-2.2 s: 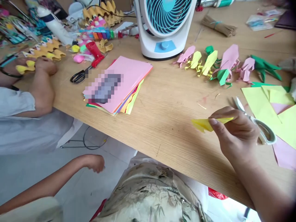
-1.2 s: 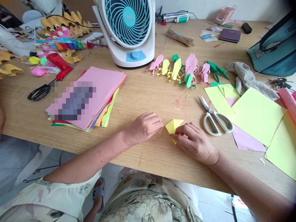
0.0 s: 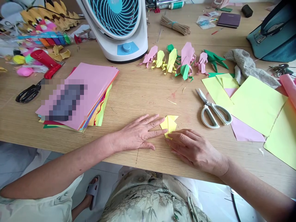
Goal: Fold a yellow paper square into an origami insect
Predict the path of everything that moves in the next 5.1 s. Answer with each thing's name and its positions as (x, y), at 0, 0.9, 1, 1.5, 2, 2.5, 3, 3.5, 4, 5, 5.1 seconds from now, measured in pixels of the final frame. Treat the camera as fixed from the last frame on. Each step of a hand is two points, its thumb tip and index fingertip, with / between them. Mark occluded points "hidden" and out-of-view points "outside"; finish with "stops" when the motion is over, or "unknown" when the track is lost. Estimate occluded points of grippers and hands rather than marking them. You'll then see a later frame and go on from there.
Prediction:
yellow folded origami paper: (169, 125) (168, 125) (169, 126) (169, 126) (169, 125) (169, 127) (171, 129) (168, 131) (172, 121) (179, 123) (179, 124)
left hand: (155, 151)/(168, 132) (162, 148)/(164, 119) (162, 154)/(167, 124) (166, 159)/(172, 131) (167, 156)/(178, 131) (164, 167)/(180, 140) (169, 139)/(178, 123) (171, 127)/(166, 118) (181, 111)/(173, 104) (182, 113)/(172, 118) (182, 113)/(172, 119)
right hand: (175, 148)/(169, 146) (176, 149)/(168, 145) (175, 149)/(168, 145) (175, 149)/(170, 147) (174, 154)/(170, 152) (188, 134)/(185, 138) (189, 124)/(183, 126) (179, 114)/(175, 114) (177, 114)/(178, 121) (170, 125)/(178, 128) (169, 125)/(179, 128)

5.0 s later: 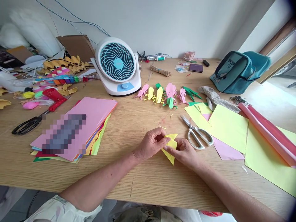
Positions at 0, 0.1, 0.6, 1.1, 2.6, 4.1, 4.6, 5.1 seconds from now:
yellow folded origami paper: (170, 147) (169, 147) (170, 145) (162, 133) (164, 128) (173, 131) (171, 133) (168, 136)
left hand: (171, 138)/(164, 143) (171, 138)/(163, 143) (169, 135)/(162, 141) (160, 125)/(154, 132) (171, 140)/(164, 140) (170, 136)/(168, 142) (164, 133)/(164, 125) (162, 136)/(165, 132)
right hand: (161, 149)/(170, 152) (161, 149)/(170, 152) (163, 149)/(171, 153) (164, 147)/(165, 154) (167, 144)/(163, 152) (179, 132)/(179, 140) (177, 132)/(179, 143) (172, 137)/(176, 144)

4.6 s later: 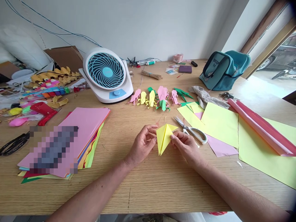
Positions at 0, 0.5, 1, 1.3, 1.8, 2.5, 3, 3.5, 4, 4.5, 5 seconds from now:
yellow folded origami paper: (165, 136) (162, 140) (159, 140) (158, 141) (160, 143) (163, 148) (163, 150) (162, 153) stops
left hand: (158, 137)/(157, 129) (156, 140)/(159, 136) (155, 135)/(154, 134) (154, 134)/(153, 135) (155, 139)/(156, 138) (156, 146)/(159, 145) (156, 147)/(160, 147) (157, 147)/(160, 147) (157, 147)/(160, 149) (158, 148)/(160, 149) (156, 146)/(155, 148)
right hand: (170, 135)/(173, 145) (165, 141)/(170, 147) (169, 142)/(167, 133) (165, 148)/(162, 137) (168, 144)/(161, 140) (167, 147)/(161, 147) (167, 147)/(161, 148) (167, 149)/(162, 151) (169, 150)/(163, 152) (166, 150)/(161, 150) (167, 150)/(162, 151)

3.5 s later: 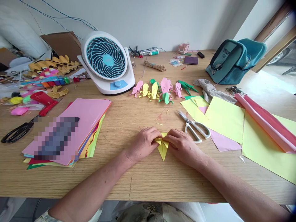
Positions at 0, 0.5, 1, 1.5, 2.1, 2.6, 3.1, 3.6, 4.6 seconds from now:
yellow folded origami paper: (163, 146) (163, 146) (162, 146) (161, 145) (160, 144) (160, 141) (162, 142) (165, 138) (164, 136)
left hand: (158, 140)/(162, 140) (159, 140)/(161, 142) (159, 141)/(161, 142) (158, 139)/(156, 141) (156, 137)/(153, 138) (158, 138)/(159, 136) (161, 145)/(160, 146) (160, 147)/(166, 145) (161, 149)/(167, 145)
right hand: (169, 142)/(163, 144) (170, 143)/(164, 145) (168, 143)/(163, 143) (168, 143)/(163, 144) (168, 143)/(162, 143) (166, 142)/(163, 142) (167, 141)/(165, 143) (170, 138)/(173, 142) (170, 136)/(167, 129)

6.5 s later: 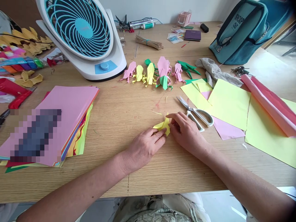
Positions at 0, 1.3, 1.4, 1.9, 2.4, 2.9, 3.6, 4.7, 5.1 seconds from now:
yellow folded origami paper: (164, 126) (164, 126) (164, 126) (164, 125) (165, 132) (164, 135) (163, 133) (164, 132) (164, 136)
left hand: (160, 142)/(166, 136) (163, 152)/(165, 137) (163, 152)/(166, 137) (163, 152)/(167, 136) (160, 146)/(159, 144) (159, 134)/(162, 134) (159, 129)/(155, 132) (156, 133)/(156, 130) (159, 136)/(157, 137)
right hand: (173, 124)/(167, 119) (169, 139)/(164, 127) (168, 137)/(164, 125) (167, 125)/(169, 117) (172, 129)/(167, 129) (171, 130)/(167, 131) (169, 134)/(165, 137) (170, 141)/(166, 137) (163, 133)/(164, 133)

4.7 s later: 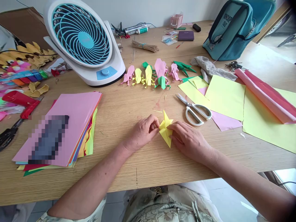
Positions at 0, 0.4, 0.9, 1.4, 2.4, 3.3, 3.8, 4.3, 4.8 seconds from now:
left hand: (158, 129)/(158, 127) (161, 132)/(159, 133) (158, 133)/(157, 134) (154, 138)/(162, 133) (154, 140)/(160, 136) (154, 141)/(163, 134) (154, 142)/(163, 135) (154, 139)/(163, 136) (156, 138)/(166, 129)
right hand: (172, 135)/(168, 132) (165, 129)/(166, 129) (163, 127)/(170, 131) (164, 124)/(170, 128) (166, 122)/(168, 124) (169, 145)/(166, 134) (169, 145)/(165, 134) (169, 145)/(165, 134) (172, 148)/(163, 138)

